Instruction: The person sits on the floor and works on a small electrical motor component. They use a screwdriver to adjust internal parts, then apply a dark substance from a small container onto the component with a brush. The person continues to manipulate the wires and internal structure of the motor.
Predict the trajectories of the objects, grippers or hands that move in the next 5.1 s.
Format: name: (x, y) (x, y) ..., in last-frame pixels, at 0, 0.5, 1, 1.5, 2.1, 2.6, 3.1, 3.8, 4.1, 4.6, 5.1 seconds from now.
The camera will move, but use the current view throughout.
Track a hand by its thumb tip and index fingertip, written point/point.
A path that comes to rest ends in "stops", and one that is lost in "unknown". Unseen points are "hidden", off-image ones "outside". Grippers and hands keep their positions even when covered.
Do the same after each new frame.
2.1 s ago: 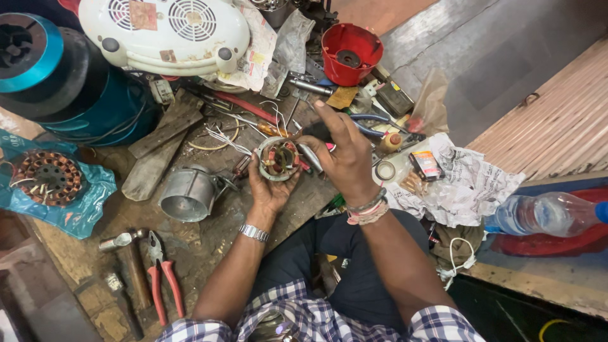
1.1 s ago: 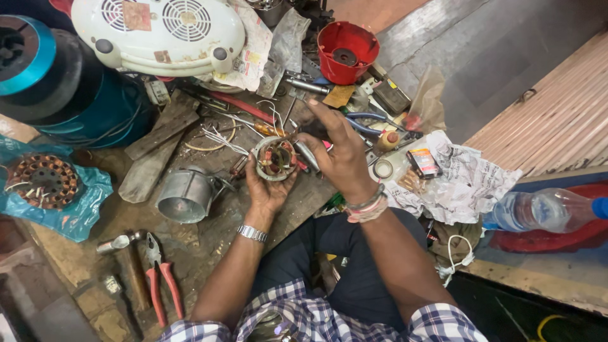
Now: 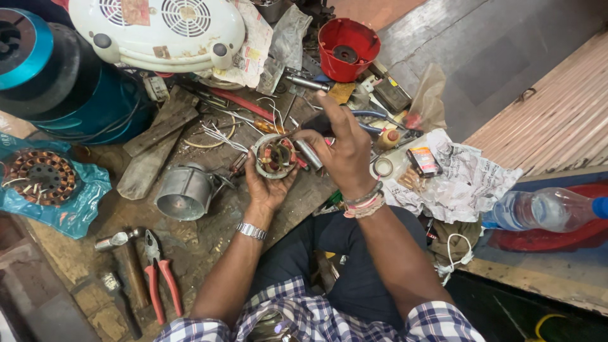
right hand: (300, 133)/(320, 91) (303, 136)/(321, 99) (296, 134)/(312, 90) (291, 131)/(309, 93) (299, 134)/(309, 91) (293, 140)/(297, 100) (293, 133)/(301, 97) (299, 134)/(303, 92) (294, 134)/(308, 94) (298, 133)/(310, 92) (294, 128)/(315, 87)

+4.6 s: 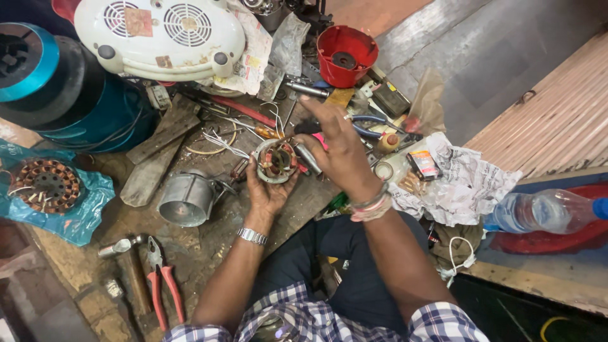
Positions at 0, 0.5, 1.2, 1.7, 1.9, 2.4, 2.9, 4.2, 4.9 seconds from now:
black-handled screwdriver: (305, 127) (311, 127) (301, 130) (303, 127) (307, 126) (300, 130) (304, 128) (338, 125) (330, 137)
right hand: (298, 138)/(309, 98) (294, 133)/(314, 93) (296, 140)/(293, 105) (296, 141)/(295, 103) (292, 134)/(308, 93) (290, 137)/(294, 99) (294, 136)/(297, 100) (328, 129)/(358, 90) (317, 143)/(341, 108)

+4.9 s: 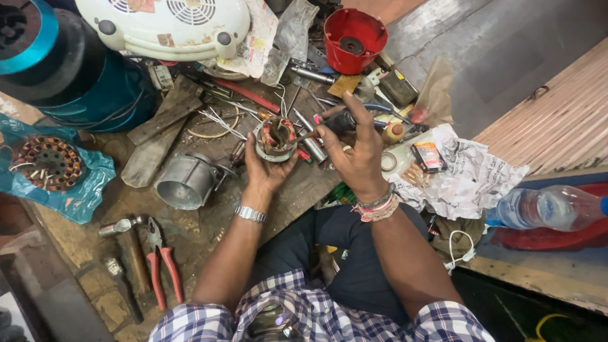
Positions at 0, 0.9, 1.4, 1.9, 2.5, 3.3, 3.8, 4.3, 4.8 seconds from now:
black-handled screwdriver: (334, 123) (341, 116) (338, 122) (325, 130) (322, 126) (318, 134) (311, 143) (318, 138) (309, 141)
right hand: (321, 129)/(347, 93) (329, 119)/(357, 82) (327, 126)/(354, 90) (322, 142)/(327, 104) (302, 139)/(329, 90) (306, 143)/(317, 106) (308, 156)/(307, 120) (306, 151)/(311, 110) (302, 157)/(303, 114)

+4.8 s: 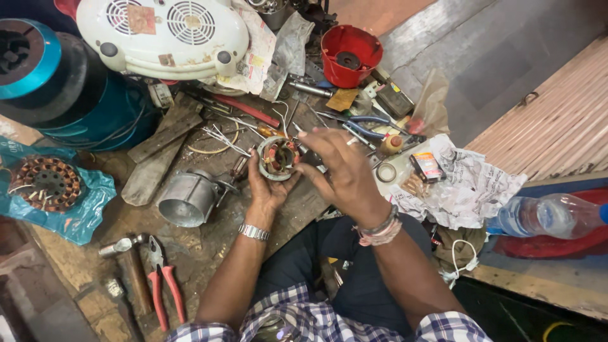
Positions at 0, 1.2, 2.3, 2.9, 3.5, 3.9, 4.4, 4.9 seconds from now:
motor stator with copper windings and white wires: (277, 158) (262, 169) (267, 155) (270, 147) stops
black-handled screwdriver: (310, 157) (310, 111) (317, 115) stops
orange-handled screwdriver: (263, 130) (263, 130) (357, 115) (352, 151) (344, 152) (344, 150) stops
left hand: (250, 151)/(280, 145) (233, 173)/(268, 163) (241, 157)/(271, 146) (243, 146)/(275, 135) (243, 148)/(273, 136) stops
right hand: (303, 172)/(304, 130) (293, 145)/(291, 132) (358, 113)/(372, 91) (354, 152)/(382, 120) (342, 155)/(368, 125) (342, 153)/(370, 123) (344, 151)/(373, 122) (344, 149)/(373, 120)

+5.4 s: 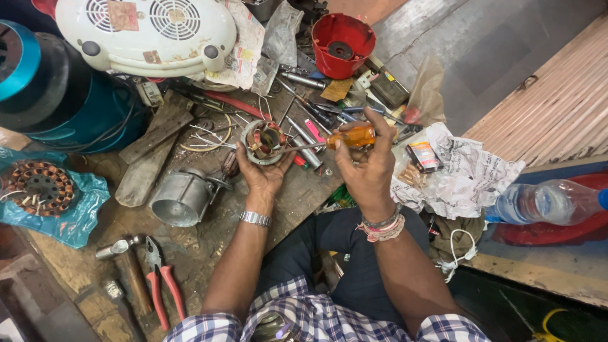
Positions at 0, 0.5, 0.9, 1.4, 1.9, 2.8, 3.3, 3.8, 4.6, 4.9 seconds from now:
orange-handled screwdriver: (339, 140) (315, 144) (311, 144) (318, 141) (309, 146) (308, 150) (308, 146) (311, 147) (314, 144) (318, 142)
right hand: (339, 142)/(368, 110) (312, 153)/(321, 119) (307, 156)/(315, 120) (309, 146)/(326, 114) (310, 159)/(311, 130) (308, 161)/(308, 132) (302, 156)/(307, 120) (304, 155)/(313, 121) (304, 151)/(316, 117) (300, 146)/(311, 116)

